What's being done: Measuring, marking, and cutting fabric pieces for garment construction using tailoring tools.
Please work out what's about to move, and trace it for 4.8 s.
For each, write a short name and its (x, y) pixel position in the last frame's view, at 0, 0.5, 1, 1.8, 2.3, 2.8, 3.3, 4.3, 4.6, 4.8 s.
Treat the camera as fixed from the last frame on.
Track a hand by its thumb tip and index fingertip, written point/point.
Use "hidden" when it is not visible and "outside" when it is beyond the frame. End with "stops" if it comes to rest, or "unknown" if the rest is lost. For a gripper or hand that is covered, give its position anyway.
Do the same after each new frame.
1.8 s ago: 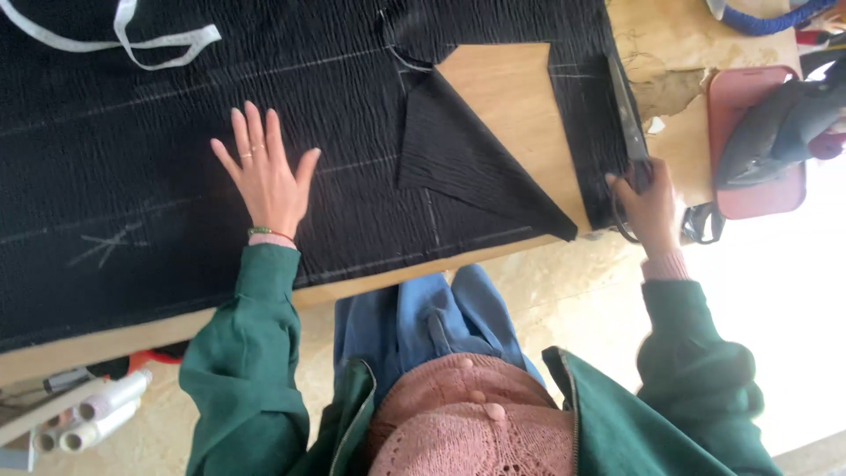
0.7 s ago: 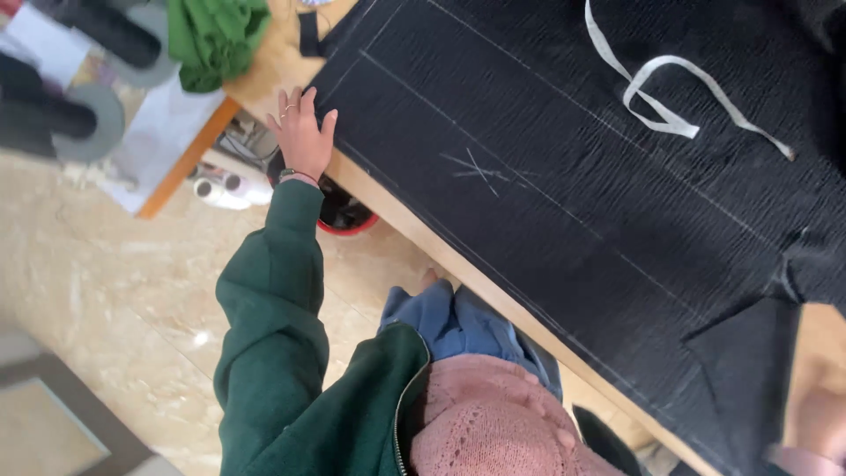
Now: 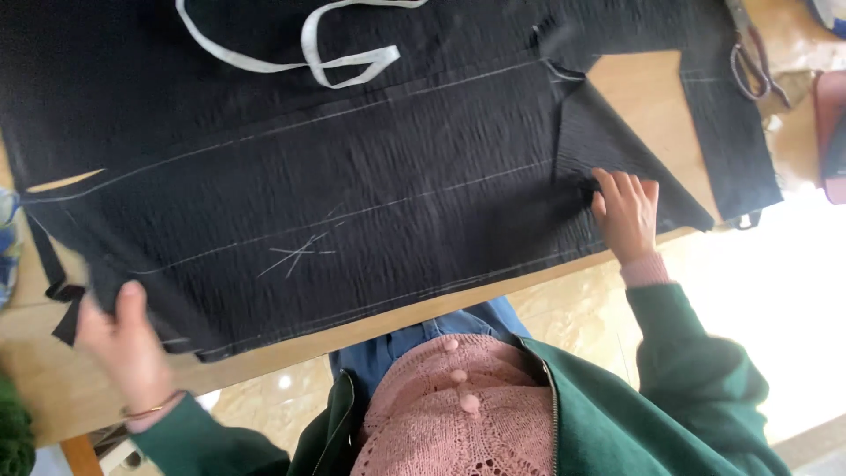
chalk-marked black fabric panel: (377, 212) (471, 194) (443, 189) (437, 191) (430, 193) (416, 192) stops
white tailor's chalk: (773, 123) (773, 123) (773, 123) (773, 123) (773, 123) (754, 123) (786, 58) (753, 12) (733, 49) (736, 46)
left hand: (132, 288)/(115, 270) (473, 228)/(462, 200) (484, 208)/(463, 166) (671, 227)/(680, 198) (686, 239)/(690, 223) (693, 227)/(689, 216) (693, 227)/(687, 220) (635, 253)/(629, 247) (618, 267)/(615, 256) (605, 284)/(601, 269)
right hand: (602, 195)/(596, 174) (752, 144)/(772, 124) (734, 244)/(755, 231) (766, 168)/(776, 157) (779, 123)/(786, 113) (757, 129)/(778, 117) (797, 55)/(814, 46) (755, 6)/(769, 1) (734, 44)/(752, 34) (741, 40)/(757, 38)

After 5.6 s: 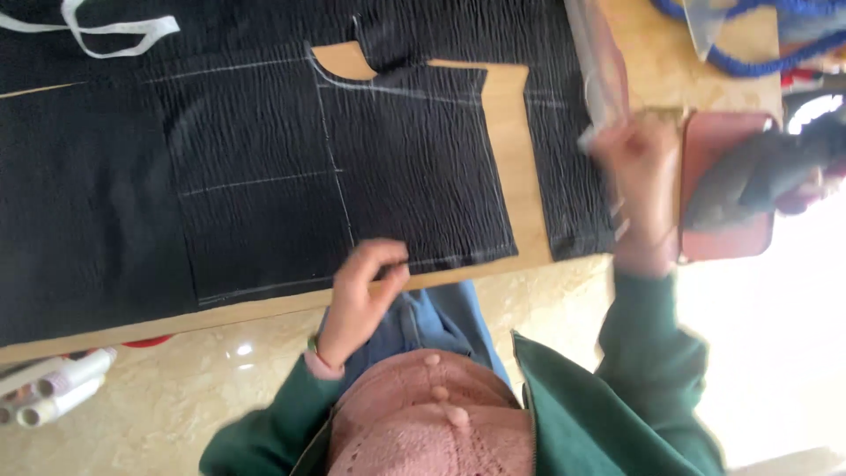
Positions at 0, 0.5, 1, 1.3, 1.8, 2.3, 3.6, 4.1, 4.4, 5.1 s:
white tailor's chalk: (587, 138) (388, 340) (439, 327) (493, 278) (503, 230) (507, 217) (456, 237) (474, 233) (461, 235) (424, 304)
clear ruler with red edge: (601, 73) (261, 180) (372, 234) (406, 264) (402, 261) (396, 258) (389, 265) (386, 263) (388, 262) (398, 232)
left hand: (408, 268)/(407, 252) (202, 118)/(259, 110) (349, 261)/(363, 214) (397, 277)/(419, 246) (386, 274)/(411, 243) (381, 269)/(403, 241) (386, 273)/(409, 238) (386, 274)/(407, 238) (385, 274)/(407, 240) (370, 260)/(387, 221)
right hand: (601, 131)/(615, 143) (384, 342)/(397, 336) (442, 328)/(447, 320) (490, 278)/(499, 272) (510, 230)/(515, 225) (516, 215)/(512, 215) (464, 242)/(460, 238) (482, 235)/(479, 229) (472, 238)/(466, 233) (429, 308)/(427, 303)

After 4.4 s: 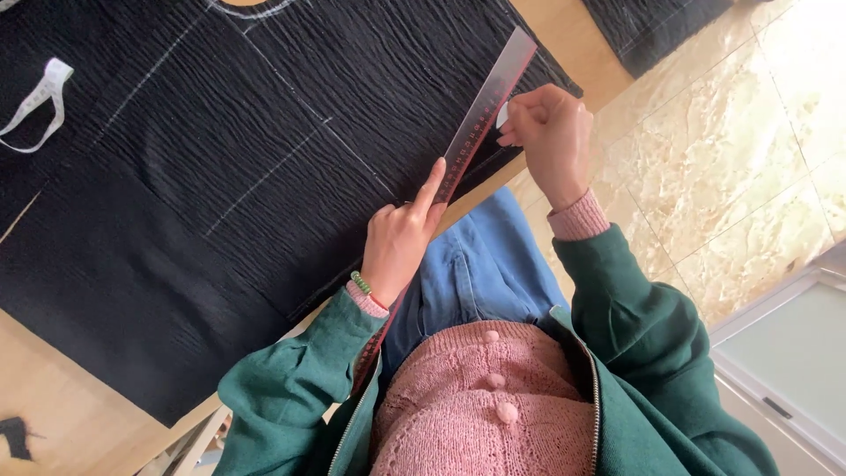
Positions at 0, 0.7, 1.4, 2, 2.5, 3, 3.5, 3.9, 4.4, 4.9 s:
white tailor's chalk: (502, 115) (499, 216) (551, 50) (548, 49) (506, 112) (533, 67) (474, 179) (510, 108) (447, 260) (379, 350)
clear ruler with red edge: (436, 196) (430, 156) (459, 148) (459, 148) (461, 150) (459, 150) (461, 154) (454, 171) (453, 175) (145, 184)
left hand: (441, 208)/(443, 158) (417, 205)/(410, 151) (456, 167)/(462, 119) (455, 166)/(464, 121) (457, 167)/(464, 119) (457, 164)/(463, 120) (459, 170)/(467, 125) (453, 188)/(459, 140) (458, 190)/(459, 143) outside/(71, 210)
right hand: (517, 112)/(507, 109) (506, 217)/(502, 213) (569, 47)/(559, 48) (567, 41)/(558, 47) (531, 105)/(516, 104) (552, 64)/(542, 68) (487, 173)/(483, 182) (521, 104)/(518, 99) (451, 258)/(443, 245) (383, 344)/(385, 338)

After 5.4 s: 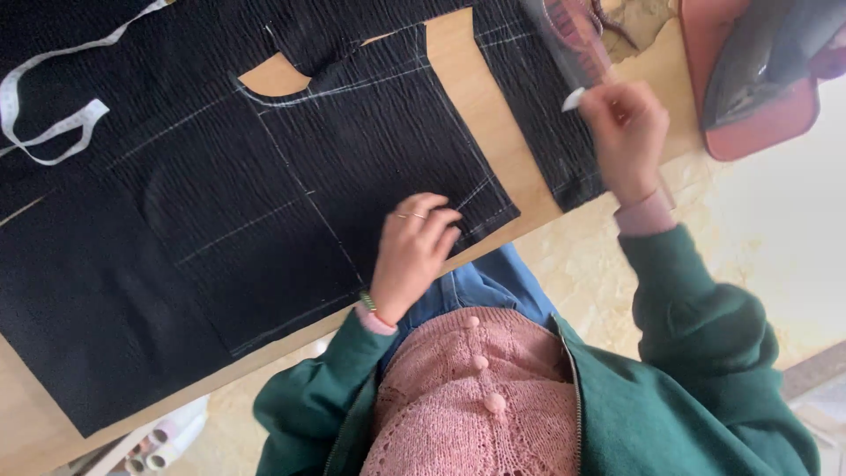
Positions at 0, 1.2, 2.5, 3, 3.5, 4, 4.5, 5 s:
tailor's scissors: (571, 16) (571, 4) (585, 330) (569, 322) (573, 316) (578, 315) (613, 125) outside
clear ruler with red edge: (575, 40) hidden outside stops
left hand: (457, 229)/(458, 218) (466, 257)/(462, 252) (469, 264)/(471, 249) (468, 266)/(469, 251) (465, 266)/(467, 252) (466, 266)/(468, 251) (461, 256)/(462, 246) (329, 297)/(323, 289)
right hand: (586, 96)/(587, 103) (590, 16)/(602, 0) (610, 363)/(562, 318) (581, 338)/(557, 321) (563, 327)/(564, 297) (572, 320)/(563, 297) (591, 143)/(603, 108) outside

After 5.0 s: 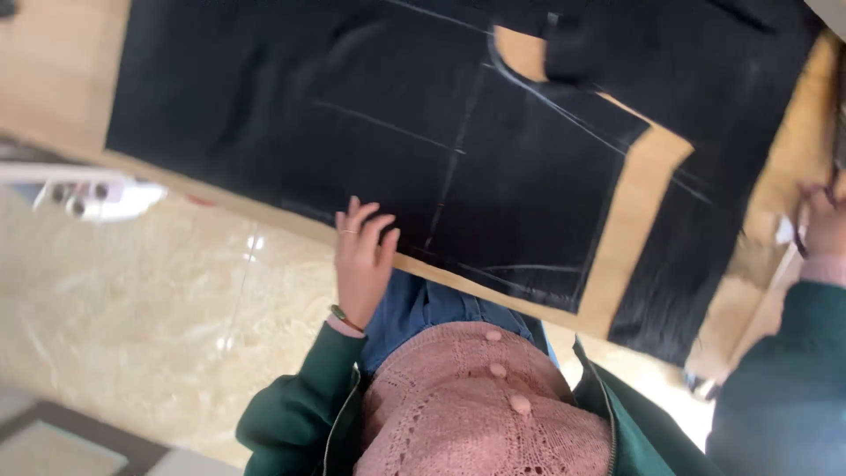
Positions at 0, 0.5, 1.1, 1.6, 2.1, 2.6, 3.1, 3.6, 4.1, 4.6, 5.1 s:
tailor's scissors: (835, 178) (822, 131) (800, 119) stops
chalk-marked black fabric panel: (370, 126) (370, 126) (372, 133) (431, 155) (475, 180) (517, 192) (519, 182) (531, 172) (702, 189) outside outside
large black crinkled fabric: (687, 73) (687, 73) (687, 73) (687, 73) (687, 73) (687, 73) (687, 73) (687, 73) (687, 73) (687, 73) outside
left hand: (393, 232)/(393, 221) (236, 165)/(224, 153) (171, 58)/(169, 57) (277, 90)/(252, 45) (382, 139)/(372, 88) (479, 184)/(479, 142) (487, 183)/(472, 156) (517, 178)/(522, 188) (406, 111)/(397, 82) (402, 89)/(376, 47) outside
right hand: (803, 178)/(825, 168) (807, 126)/(814, 129) (729, 152)/(778, 133) (565, 256)/(600, 254) (567, 249)/(605, 247) (572, 253)/(604, 245) (549, 223)/(570, 225) (486, 249)/(537, 203) (746, 171)/(760, 155) outside (666, 124)/(674, 130)

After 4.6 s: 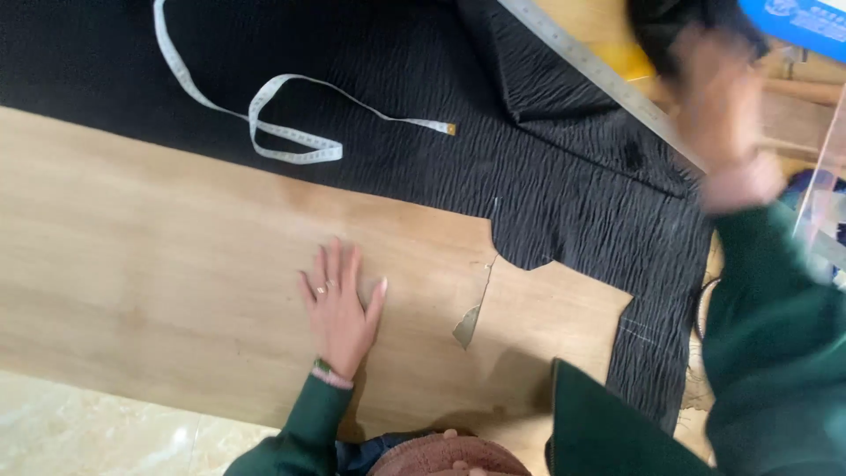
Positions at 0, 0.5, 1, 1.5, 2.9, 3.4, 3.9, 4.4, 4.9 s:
large black crinkled fabric: (397, 106) (373, 107) (275, 125) (23, 217) (350, 349) (298, 274) (238, 188) (309, 226) (292, 253)
white measuring tape: (255, 119) (255, 119) (179, 157) outside (74, 36) stops
left hand: (383, 282)/(354, 245) (208, 120)/(147, 139) (104, 136)/(113, 117) outside (200, 390)/(196, 388) unknown
right hand: (669, 79)/(686, 33) (623, 291)/(630, 291) (478, 365)/(464, 320) (248, 336)/(246, 299) unknown

